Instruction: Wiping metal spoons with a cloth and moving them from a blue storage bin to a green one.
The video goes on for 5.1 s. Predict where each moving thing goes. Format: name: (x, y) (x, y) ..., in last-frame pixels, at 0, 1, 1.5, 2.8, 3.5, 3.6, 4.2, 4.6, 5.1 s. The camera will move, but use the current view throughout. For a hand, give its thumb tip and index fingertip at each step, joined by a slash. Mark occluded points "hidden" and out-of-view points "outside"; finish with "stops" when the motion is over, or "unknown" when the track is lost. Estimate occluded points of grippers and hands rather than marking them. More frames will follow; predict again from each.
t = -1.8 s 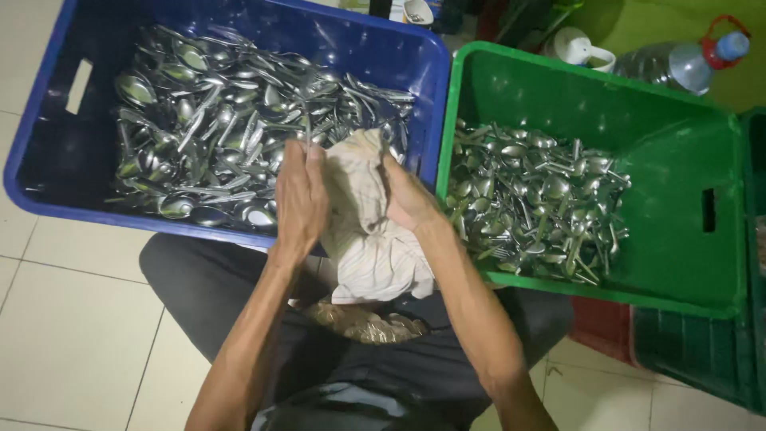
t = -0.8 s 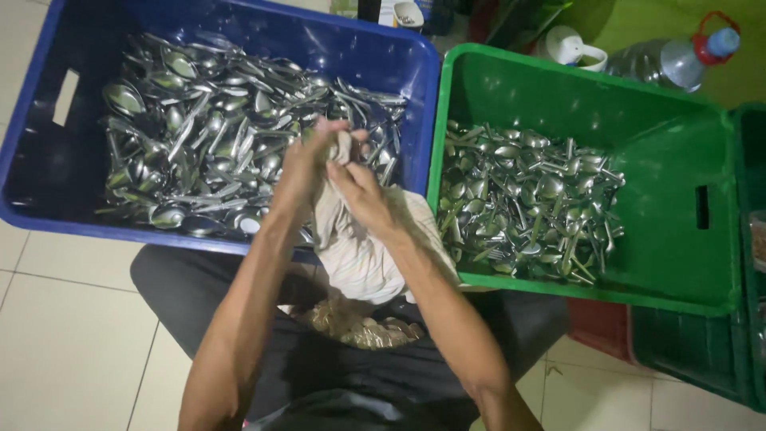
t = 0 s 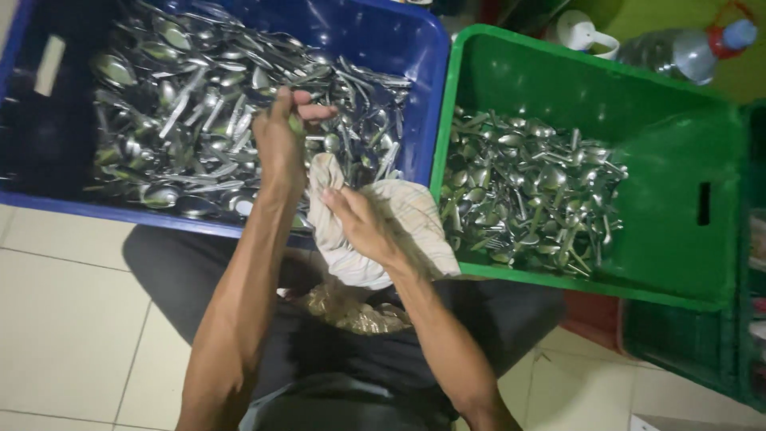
white striped cloth: (377, 230) (373, 224) (390, 237) (414, 219) (382, 228) (378, 218) (391, 260) (341, 220) (369, 233)
metal spoon: (297, 129) (333, 159) (343, 212) (409, 104) (314, 132) (289, 117) (291, 107) (294, 94) (321, 156)
left hand: (280, 88)/(308, 93) (339, 167)/(342, 151) (319, 145)/(345, 126) (379, 221)/(388, 197) (308, 123)/(348, 125) (290, 122)/(325, 148) (269, 276)/(238, 291) (325, 153)/(345, 166) (316, 174)/(329, 172)
right hand: (328, 194)/(331, 218) (384, 131)/(383, 122) (335, 174)/(329, 166) (413, 152)/(413, 132) (336, 196)/(366, 165) (402, 167)/(393, 165) (594, 203)/(520, 207) (354, 264)/(312, 188) (351, 141)/(376, 127)

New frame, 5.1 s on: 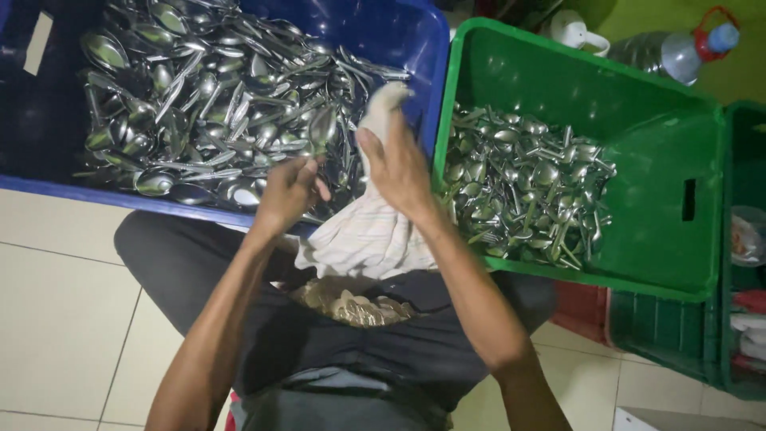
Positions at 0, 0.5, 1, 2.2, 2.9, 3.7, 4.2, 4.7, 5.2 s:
metal spoon: (318, 144) (326, 174) (322, 165) hidden (302, 149) hidden hidden hidden hidden
left hand: (313, 162)/(326, 161) (320, 175)/(331, 185) (318, 169)/(330, 171) (314, 108)/(333, 102) (266, 91)/(284, 88) (330, 114)/(319, 111) (353, 143)/(347, 142) (318, 122)/(315, 90) (288, 148)/(293, 154)
right hand: (352, 128)/(376, 115) (332, 148)/(342, 136) (331, 152)/(329, 139) (332, 159)/(325, 149) (314, 179)/(314, 180) (312, 217)/(319, 217) (305, 211)/(311, 222) (305, 218)/(315, 219) (385, 95)/(388, 76)

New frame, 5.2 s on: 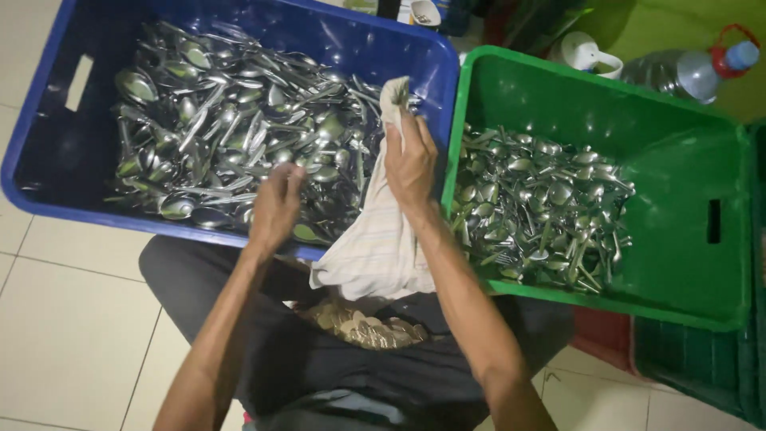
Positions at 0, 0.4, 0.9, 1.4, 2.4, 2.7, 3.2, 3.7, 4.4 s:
metal spoon: (306, 156) (334, 166) (339, 175) (349, 173) (339, 173) (349, 158) (369, 152) (349, 133) hidden
left hand: (301, 172)/(306, 178) (316, 186)/(322, 201) (322, 191)/(322, 203) (332, 197)/(334, 207) (328, 193)/(331, 202) (329, 188)/(338, 199) (362, 184)/(351, 184) (347, 177)/(323, 161) (302, 118)/(331, 114)
right hand: (391, 122)/(394, 104) (355, 136)/(352, 125) (356, 143)/(350, 138) (371, 149)/(377, 139) (359, 138)/(365, 135) (389, 129)/(383, 115) (352, 150)/(354, 143) (337, 153)/(336, 158) (330, 180)/(327, 172)

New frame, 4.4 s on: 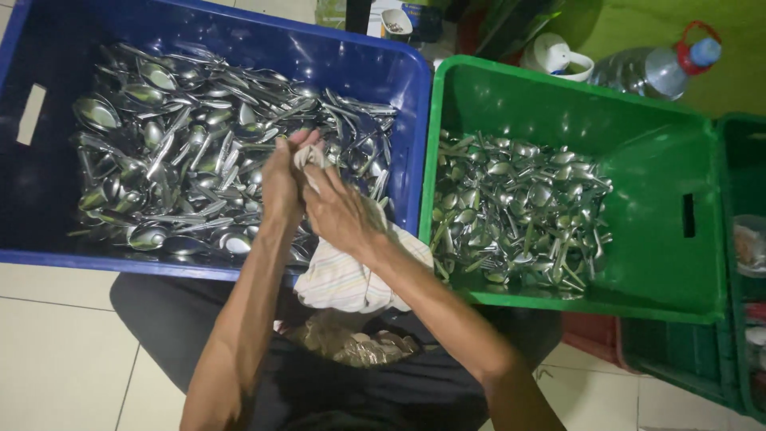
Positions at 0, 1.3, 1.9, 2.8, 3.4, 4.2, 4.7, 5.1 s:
white striped cloth: (353, 257) (347, 257) (352, 262) (347, 257) (350, 235) (355, 246) (351, 250) (347, 257)
metal spoon: hidden (315, 160) (298, 133) (316, 199) (290, 179) (328, 184) (322, 191) (321, 220)
left hand: (277, 139)/(308, 133) (303, 122)/(323, 151) (313, 126)/(307, 125) (308, 204)/(323, 216) (286, 199)/(298, 201) (316, 210)/(319, 204) (310, 205)/(327, 207) (305, 172)/(298, 168)
right hand: (310, 202)/(307, 193) (319, 184)/(314, 190) (311, 191)/(315, 186) (328, 168)/(326, 159) (359, 147)/(370, 138) (361, 147)/(347, 156) (339, 154)/(332, 161) (319, 176)/(319, 177)

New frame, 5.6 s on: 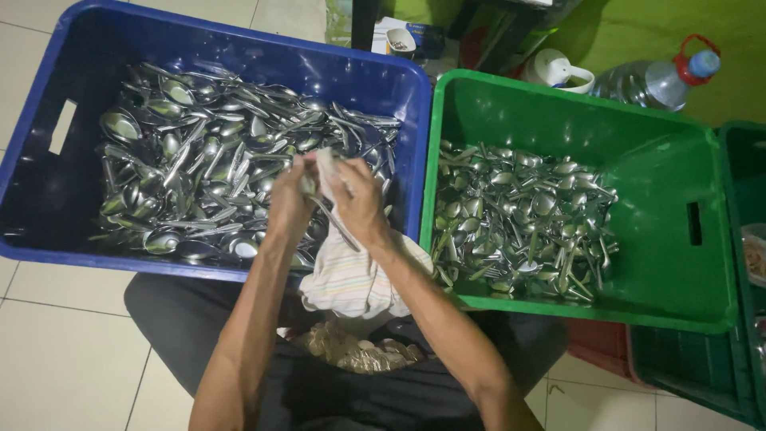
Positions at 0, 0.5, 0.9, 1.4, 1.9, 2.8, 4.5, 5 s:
white striped cloth: (357, 261) (359, 269) (354, 265) (352, 264) (359, 265) (358, 268) (355, 280) (357, 269)
metal spoon: (329, 213) (316, 233) (307, 176) (291, 147) (332, 200) (344, 223) hidden hidden
left hand: (298, 161)/(317, 164) (289, 142)/(320, 155) (289, 136)/(311, 158) (280, 153)/(294, 156) (324, 200)/(338, 209) (326, 169)/(321, 154) unknown
right hand: (328, 176)/(324, 165) (312, 202)/(308, 200) (313, 198)/(312, 214) (339, 180)/(334, 176) (335, 178)/(338, 177) (333, 196)/(337, 194) (327, 240)/(334, 235) (328, 172)/(336, 170)

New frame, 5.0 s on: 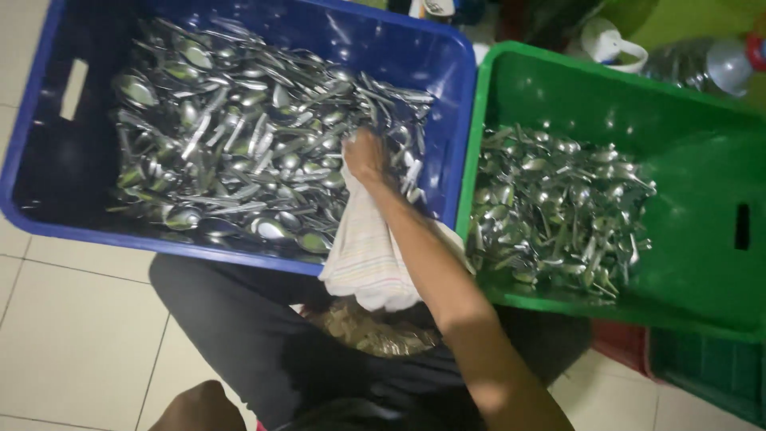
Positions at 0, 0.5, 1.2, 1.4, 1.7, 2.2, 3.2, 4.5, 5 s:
white striped cloth: (371, 245) (370, 238) (373, 244) (383, 245) (387, 241) (394, 228) (383, 217) (376, 240) (381, 234)
metal spoon: hidden hidden hidden hidden (294, 149) (331, 123) (316, 150) (341, 173) (354, 163)
right hand: (346, 143)/(355, 140) (346, 154)/(360, 149) (339, 158)/(351, 145) (341, 189)/(336, 177) (379, 170)/(380, 148) (387, 151)/(392, 127) (407, 99)/(402, 86) (352, 141)/(350, 129) (372, 125)/(363, 133)

